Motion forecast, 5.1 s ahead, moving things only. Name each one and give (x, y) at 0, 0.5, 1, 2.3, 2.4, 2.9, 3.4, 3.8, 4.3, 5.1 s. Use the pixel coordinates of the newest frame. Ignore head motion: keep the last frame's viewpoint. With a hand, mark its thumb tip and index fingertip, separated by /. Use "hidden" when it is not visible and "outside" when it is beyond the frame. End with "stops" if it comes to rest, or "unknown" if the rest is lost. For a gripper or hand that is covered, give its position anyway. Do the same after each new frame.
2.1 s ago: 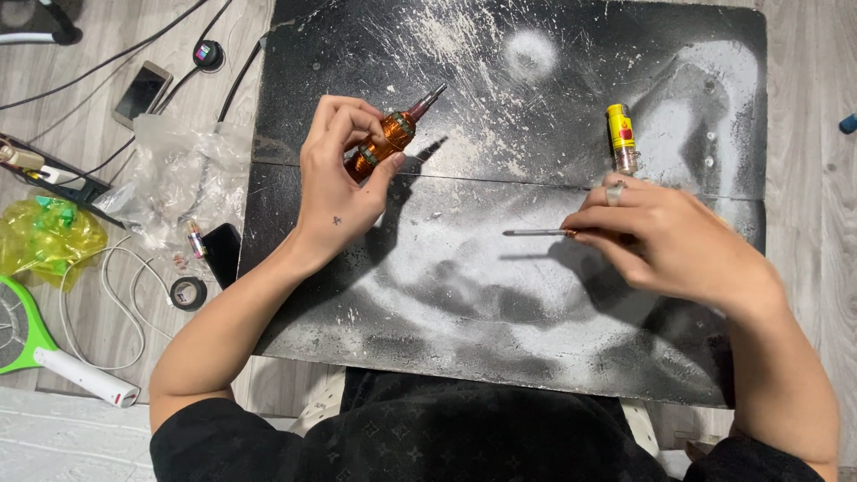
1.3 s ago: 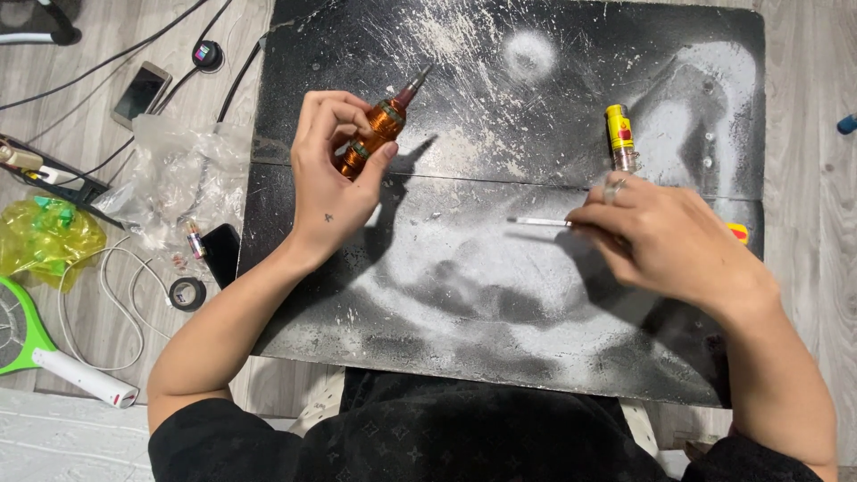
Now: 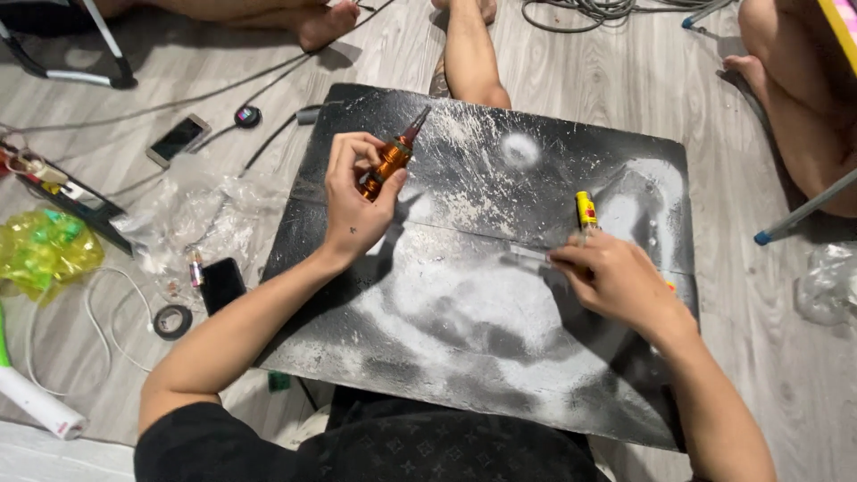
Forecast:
orange metallic tattoo pen: (395, 154) (443, 190) (462, 195) (476, 260) (471, 245) (484, 277) (485, 290) (480, 289) (483, 295) (454, 201)
yellow and red screwdriver: (589, 268) (570, 240) (590, 249) (590, 249) (590, 249) (590, 249) (616, 254) (622, 246) (632, 266) (574, 253)
left hand: (400, 169)/(378, 167) (443, 205)/(428, 198) (455, 213)/(460, 197) (475, 276)/(484, 264) (471, 263)/(479, 256) (477, 293)/(498, 232) (476, 308)/(489, 244) (476, 306)/(494, 245) (474, 309)/(493, 282) (443, 220)/(452, 209)
right hand: (555, 266)/(549, 262) (525, 246)/(525, 201) (503, 270)/(480, 259) (491, 275)/(501, 272) (495, 276)/(498, 269) (505, 253)/(506, 249) (502, 255)/(526, 255) (498, 248)/(532, 250) (515, 266)/(532, 259) (536, 242)/(525, 228)

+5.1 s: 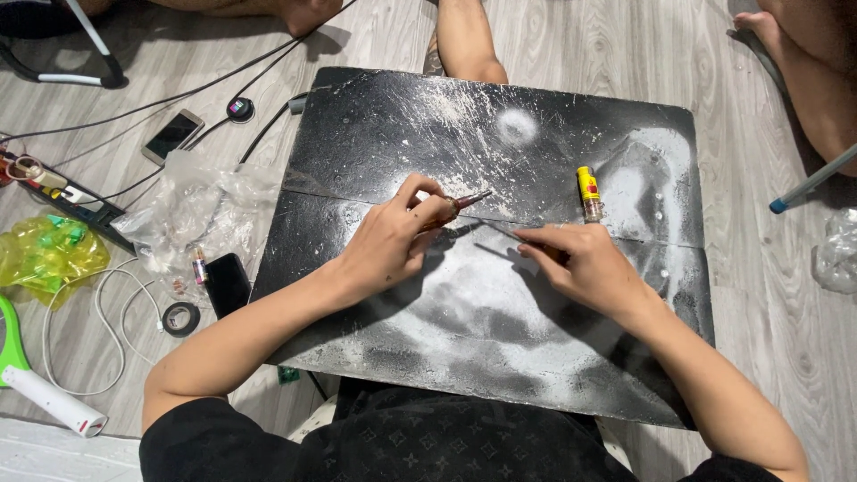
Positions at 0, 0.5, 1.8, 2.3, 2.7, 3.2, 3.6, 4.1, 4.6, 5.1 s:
orange metallic tattoo pen: (445, 210) (401, 168) (448, 203) (474, 281) (476, 276) (474, 253) (469, 237) (470, 234) (449, 213) (445, 209)
yellow and red screwdriver: (556, 253) (600, 242) (603, 280) (603, 280) (603, 280) (603, 280) (603, 280) (603, 280) (547, 248) (554, 253)
left hand: (434, 229)/(443, 218) (397, 186)/(398, 173) (443, 221)/(440, 209) (468, 295)/(476, 271) (466, 296)/(494, 255) (469, 271)/(478, 265) (469, 253)/(472, 220) (475, 254)/(480, 217) (442, 206)/(458, 185) (453, 218)/(459, 189)
right hand: (523, 249)/(512, 236) (567, 241)/(554, 226) (491, 284)/(476, 276) (505, 270)/(489, 255) (501, 265)/(499, 263) (488, 286)/(491, 285) (499, 268)/(488, 265) (489, 273)/(480, 261) (525, 253)/(517, 241) (529, 254)/(522, 245)

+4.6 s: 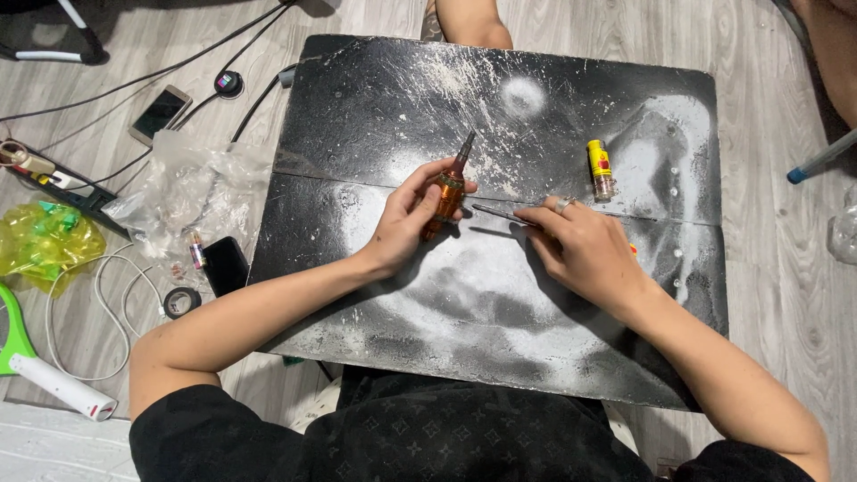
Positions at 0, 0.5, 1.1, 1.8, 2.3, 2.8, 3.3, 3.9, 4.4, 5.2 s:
orange metallic tattoo pen: (449, 190) (444, 186) (444, 188) (448, 188) (449, 189) (444, 185) (433, 184) (425, 186) (428, 185) (435, 183)
yellow and red screwdriver: (556, 229) (563, 235) (565, 248) (589, 247) (596, 247) (611, 235) (585, 242) (575, 245) stops
left hand: (441, 183)/(458, 160) (454, 195)/(460, 164) (454, 197)/(460, 167) (457, 200)/(463, 171) (458, 200)/(465, 170) (453, 193)/(458, 165) (445, 183)/(446, 159) (434, 180)/(438, 157) (438, 184)/(442, 159) (447, 185)/(448, 161)
right hand: (530, 231)/(522, 219) (535, 232)/(527, 223) (536, 242)/(524, 235) (548, 243)/(543, 238) (553, 236)/(552, 233) (567, 220)/(569, 217) (557, 243)/(557, 227) outside outside (580, 356)/(574, 341)

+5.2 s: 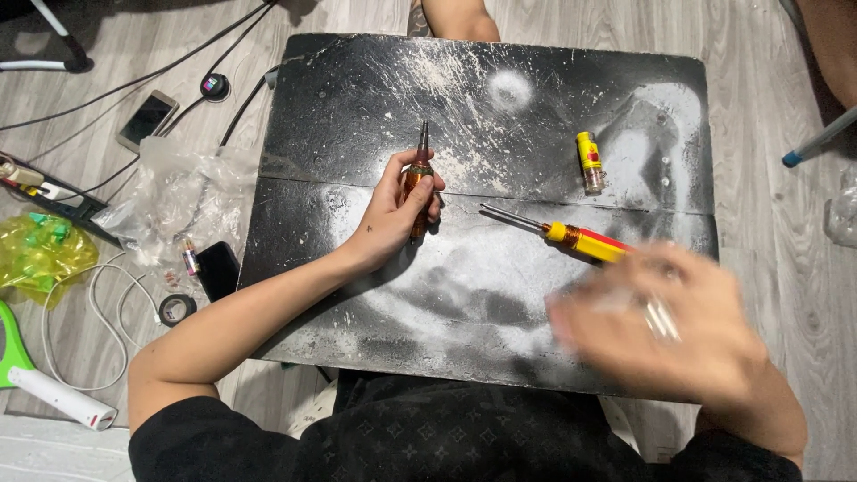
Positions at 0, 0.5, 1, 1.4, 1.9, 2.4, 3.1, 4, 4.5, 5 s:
orange metallic tattoo pen: (419, 179) (420, 181) (418, 181) (416, 179) (399, 176) (396, 173) (344, 131) (336, 131) (304, 122) (331, 130)
yellow and red screwdriver: (564, 236) (570, 226) (580, 253) (605, 211) (616, 229) (646, 231) (640, 223) (647, 217) (621, 232) (632, 216)
left hand: (430, 180)/(431, 156) (427, 178)/(430, 153) (428, 178)/(429, 156) (425, 176)/(426, 156) (405, 164)/(408, 150) (398, 160)/(401, 145) (350, 123)/(350, 100) (343, 122)/(338, 99) (310, 107)/(303, 90) (335, 117)/(331, 103)
right hand: (564, 349)/(557, 335) (562, 236)/(568, 219) (572, 261)/(555, 248) (599, 217)/(604, 218) (602, 234)/(603, 229) (629, 235)/(607, 237) (617, 244)/(608, 217) (633, 219)/(631, 186) (609, 229)/(575, 208) (626, 227)/(607, 196)

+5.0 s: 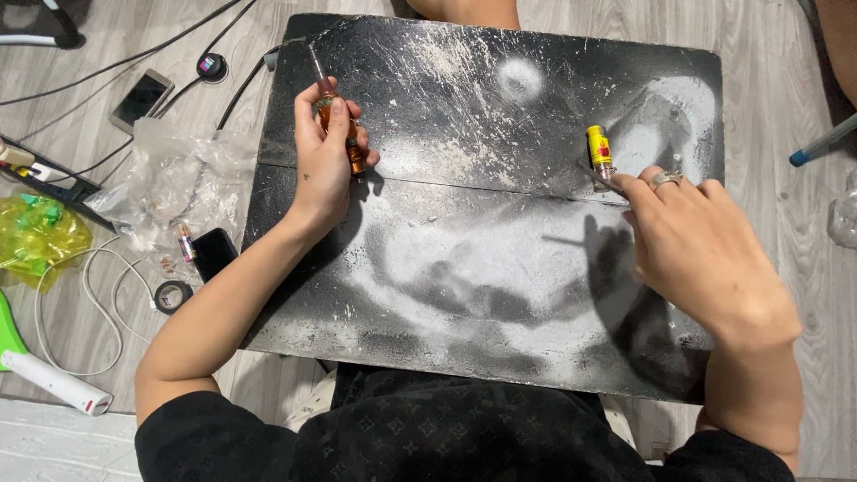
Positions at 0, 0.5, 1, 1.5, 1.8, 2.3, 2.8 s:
orange metallic tattoo pen: (336, 115) (359, 126) (438, 188) (451, 221) (472, 262) (473, 255) (469, 266)
yellow and red screwdriver: (649, 214) (579, 267) (636, 279) stops
left hand: (341, 101)/(336, 86) (366, 112)/(364, 90) (453, 208)/(457, 165) (460, 253)/(482, 196) (459, 279)/(498, 233) (452, 267)/(498, 219) (447, 277)/(478, 254)
right hand: (638, 224)/(620, 192) (563, 271)/(534, 252) (475, 276)/(459, 237) (471, 245)/(460, 240) (497, 233)/(483, 221) (499, 236)/(494, 238) (492, 250)/(485, 251)

